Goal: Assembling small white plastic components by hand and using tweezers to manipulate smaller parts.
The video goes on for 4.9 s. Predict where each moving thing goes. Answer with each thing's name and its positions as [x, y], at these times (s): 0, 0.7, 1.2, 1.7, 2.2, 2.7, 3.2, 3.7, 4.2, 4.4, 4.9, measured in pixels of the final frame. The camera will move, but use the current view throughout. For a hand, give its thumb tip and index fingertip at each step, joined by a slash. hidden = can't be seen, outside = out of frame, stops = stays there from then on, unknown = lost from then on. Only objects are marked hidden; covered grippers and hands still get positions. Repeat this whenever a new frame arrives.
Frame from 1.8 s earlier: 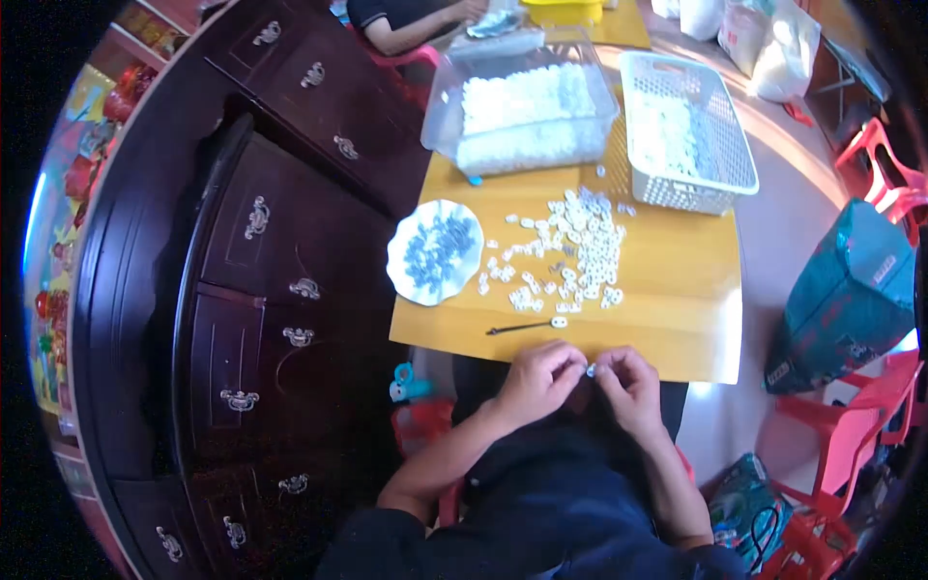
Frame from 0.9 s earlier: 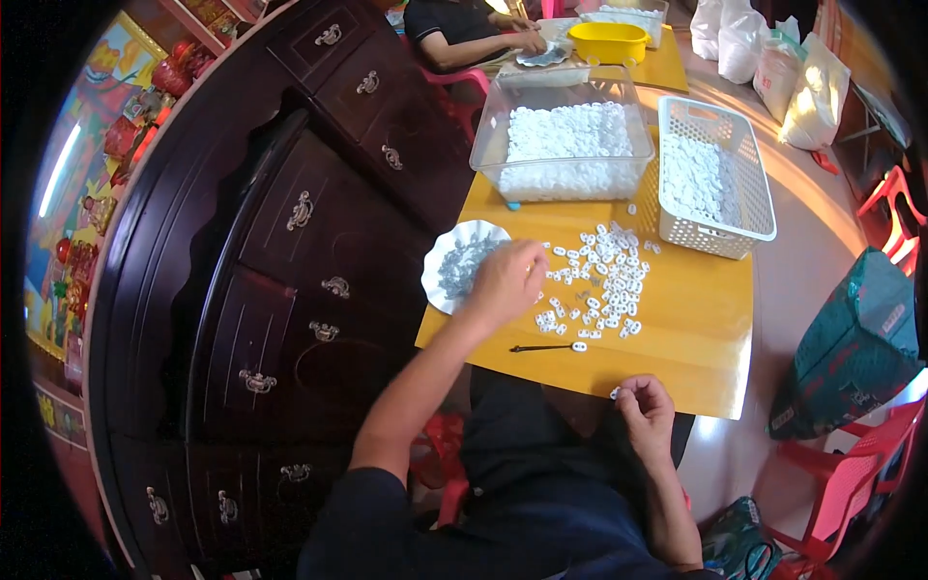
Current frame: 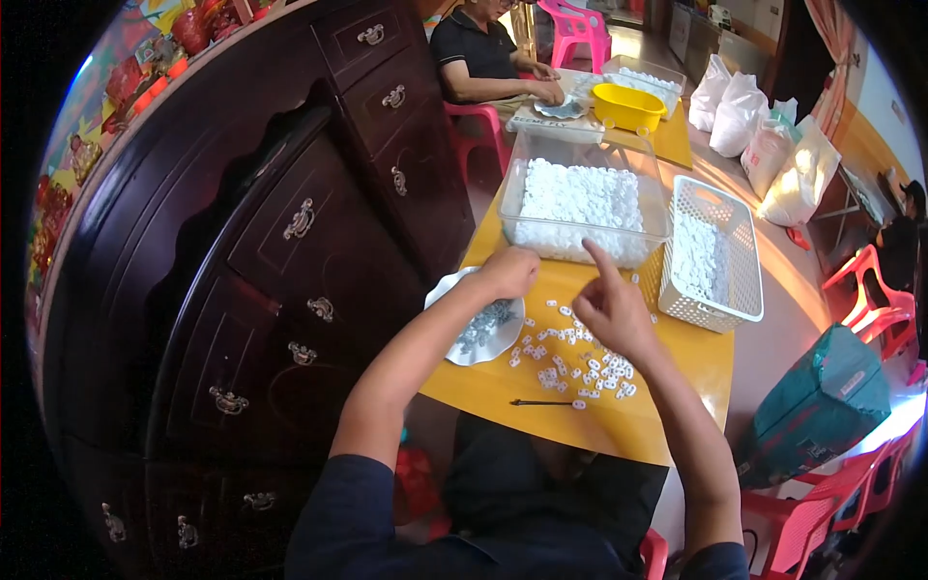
clear plastic bin of white parts: [583, 199] [576, 197] [576, 197] [577, 199] [564, 200] [577, 236] stops
small white plastic base piece: hidden hidden hidden hidden hidden [610, 431] [625, 450] stops
left hand: [531, 273]/[527, 275] [525, 266]/[522, 269] [513, 256]/[514, 258] [510, 244]/[504, 244] [491, 229]/[489, 228] [590, 416]/[588, 417] [617, 443]/[614, 445] [623, 445]/[620, 446] [622, 445]/[620, 447] [624, 447]/[622, 450] [613, 439]/[611, 441]
right hand: [583, 304]/[589, 250] [606, 251]/[610, 228] [615, 250]/[622, 232] [618, 252]/[626, 233] [608, 268]/[615, 242] [617, 429]/[623, 424] [632, 449]/[637, 447] stops

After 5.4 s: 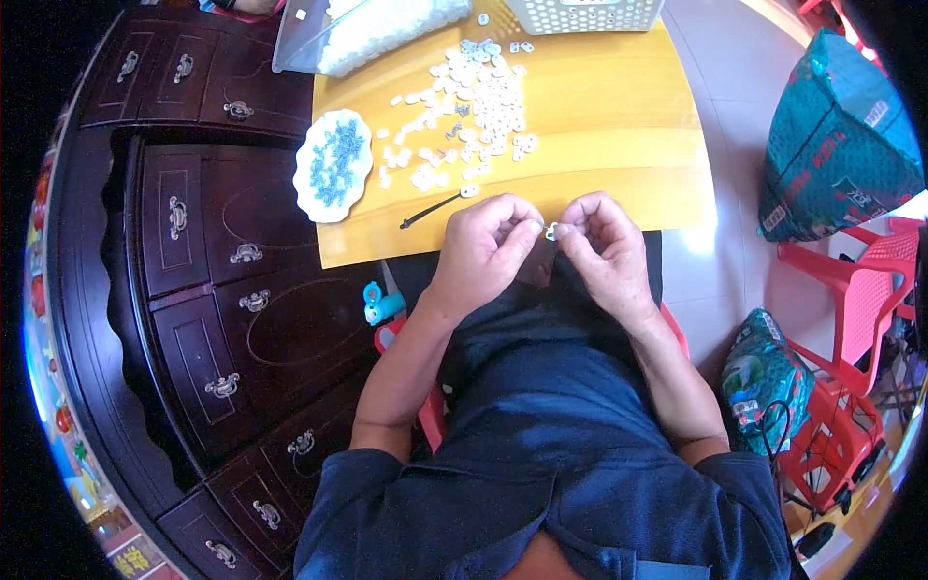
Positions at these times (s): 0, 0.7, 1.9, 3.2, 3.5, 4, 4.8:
small white plastic base piece: [551, 232] [552, 232] [575, 211] [601, 190] [610, 187] [576, 210] [574, 216]
small white plastic cover piece: hidden hidden [517, 154] [534, 184] [537, 201] [551, 202] [563, 206]
left hand: [537, 225]/[537, 228] [540, 225]/[541, 224] [520, 166]/[516, 150] [525, 183]/[535, 170] [534, 196]/[543, 189] [548, 207]/[552, 185] [554, 210]/[566, 191]
right hand: [559, 229]/[566, 225] [560, 231]/[567, 227] [583, 207]/[590, 203] [611, 188]/[615, 185] [620, 185]/[625, 181] [585, 208]/[590, 203] [581, 211]/[586, 208]

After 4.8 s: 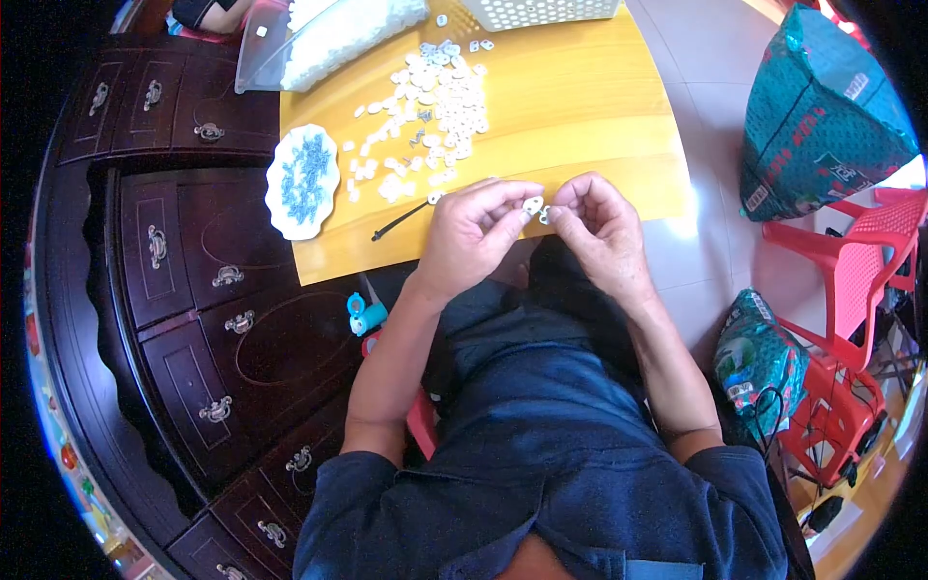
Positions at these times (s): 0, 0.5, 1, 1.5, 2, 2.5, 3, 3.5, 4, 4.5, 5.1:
small white plastic base piece: [545, 215] [546, 213] [544, 213] [551, 204] [555, 206] [556, 211] [554, 211] [559, 210] [560, 209] [568, 199] [522, 28]
small white plastic cover piece: [532, 206] [539, 207] [540, 208] [548, 201] [554, 205] [553, 210] [552, 209] [558, 209] [558, 207] [566, 198] [522, 27]
left hand: [523, 211]/[534, 190] [531, 212]/[543, 194] [532, 213]/[542, 194] [548, 216]/[552, 182] [559, 216]/[560, 184] [565, 222]/[560, 192] [562, 216]/[559, 194] [568, 213]/[563, 198] [566, 213]/[564, 195] [573, 206]/[573, 184] [522, 41]/[532, 19]
right hand: [552, 210]/[557, 206] [554, 207]/[556, 200] [552, 209]/[551, 198] [561, 200]/[568, 185] [571, 193]/[571, 182] [570, 196]/[572, 188] [571, 197]/[572, 190] [576, 200]/[578, 194] [578, 198]/[581, 195] [585, 191]/[590, 189] [679, 163]/[683, 152]

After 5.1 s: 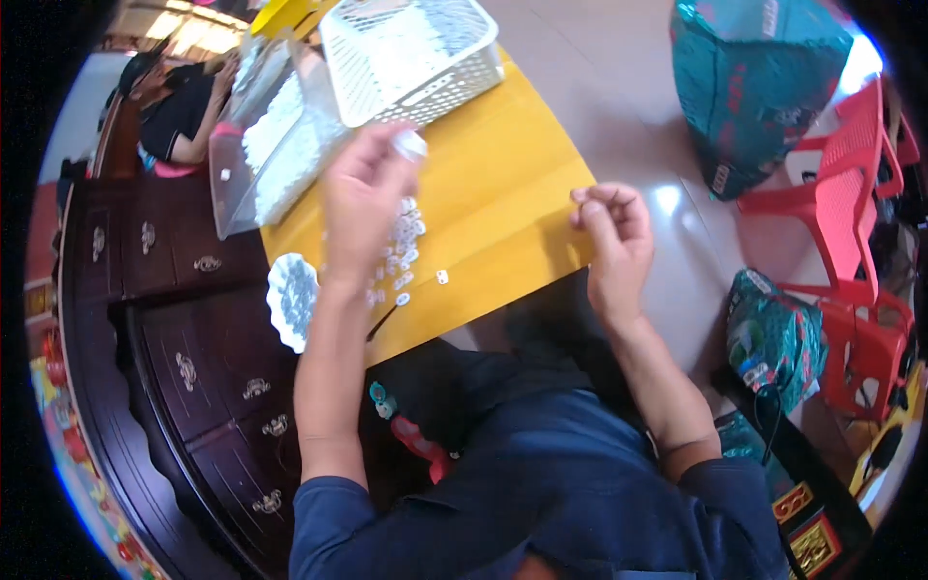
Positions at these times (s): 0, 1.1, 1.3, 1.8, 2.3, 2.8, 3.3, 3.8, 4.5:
small white plastic base piece: hidden [545, 167] [546, 170] hidden hidden hidden [699, 198] [658, 208] [624, 216]
left hand: [413, 158]/[417, 131] [482, 264]/[489, 259] [491, 285]/[496, 274] [492, 286]/[496, 266] [512, 262]/[511, 252] [400, 291]/[396, 285] [378, 253]/[381, 253] [351, 253]/[351, 258] [385, 344]/[386, 332]
right hand: [592, 205]/[594, 193] [551, 171]/[551, 171] [548, 172]/[548, 169] [545, 172]/[547, 171] [558, 213]/[560, 219] [645, 178]/[648, 182] [704, 197]/[701, 189] [661, 208]/[660, 202] [629, 213]/[629, 207]

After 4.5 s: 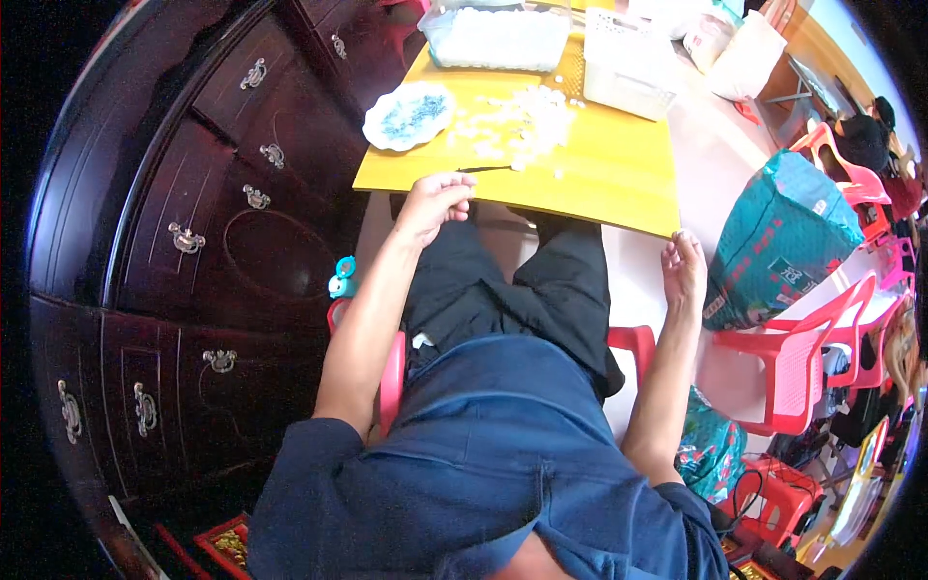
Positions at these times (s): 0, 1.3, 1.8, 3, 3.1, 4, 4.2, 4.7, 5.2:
small white plastic base piece: [677, 235] [544, 244] [540, 248] [555, 236] [555, 237] [554, 238] [553, 238] stops
small white plastic cover piece: [518, 167] [518, 167] [518, 167] [517, 160] [517, 159] [531, 228] [536, 230] stops
left hand: [468, 186]/[474, 182] [535, 238]/[540, 230] [537, 241]/[541, 234] [517, 166]/[512, 158] [519, 164]/[512, 159] [531, 233]/[534, 221] [535, 236]/[539, 224] [535, 243]/[543, 226] [535, 244]/[543, 227]
right hand: [683, 233]/[683, 232] [549, 244]/[548, 240] [544, 248]/[543, 244] [559, 238]/[557, 235] [559, 237]/[558, 234] [559, 238]/[558, 235] stops

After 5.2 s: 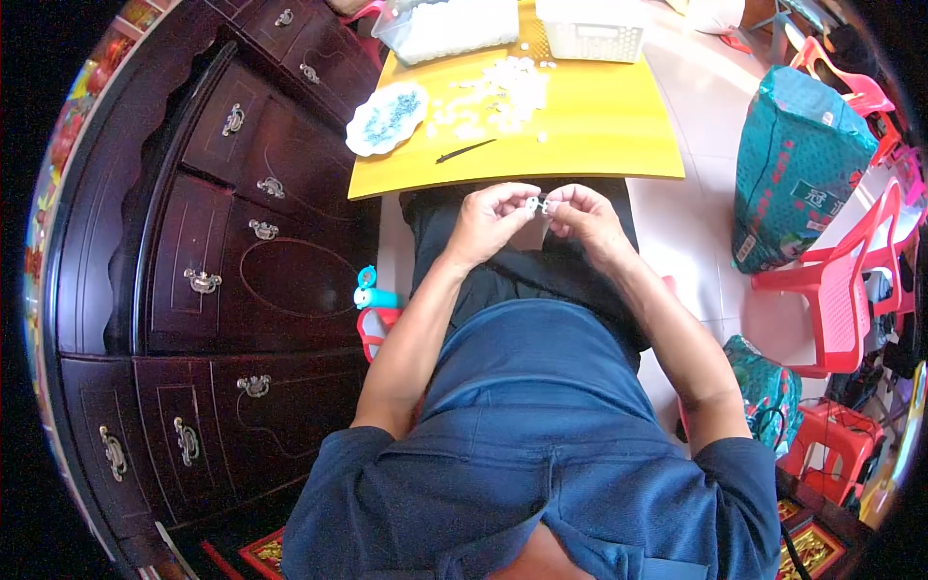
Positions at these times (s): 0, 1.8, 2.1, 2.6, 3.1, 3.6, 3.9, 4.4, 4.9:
small white plastic base piece: [545, 207] [541, 213] [542, 215] [563, 202] [566, 192] hidden hidden hidden hidden
small white plastic cover piece: [532, 203] [539, 211] [540, 214] [562, 196] [563, 173] hidden hidden hidden hidden
left hand: [532, 212]/[538, 194] [547, 222]/[543, 201] [547, 219]/[548, 204] [564, 204]/[567, 190] [562, 192]/[566, 179] [535, 83]/[534, 76] [540, 10]/[538, 3] [474, 121]/[470, 122] [478, 121]/[472, 122]
right hand: [550, 206]/[548, 204] [550, 206]/[544, 212] [552, 206]/[545, 213] [570, 201]/[561, 208] [579, 194]/[569, 195] [560, 168]/[558, 156] [560, 170]/[558, 155] [561, 173]/[558, 159] [561, 163]/[559, 152]

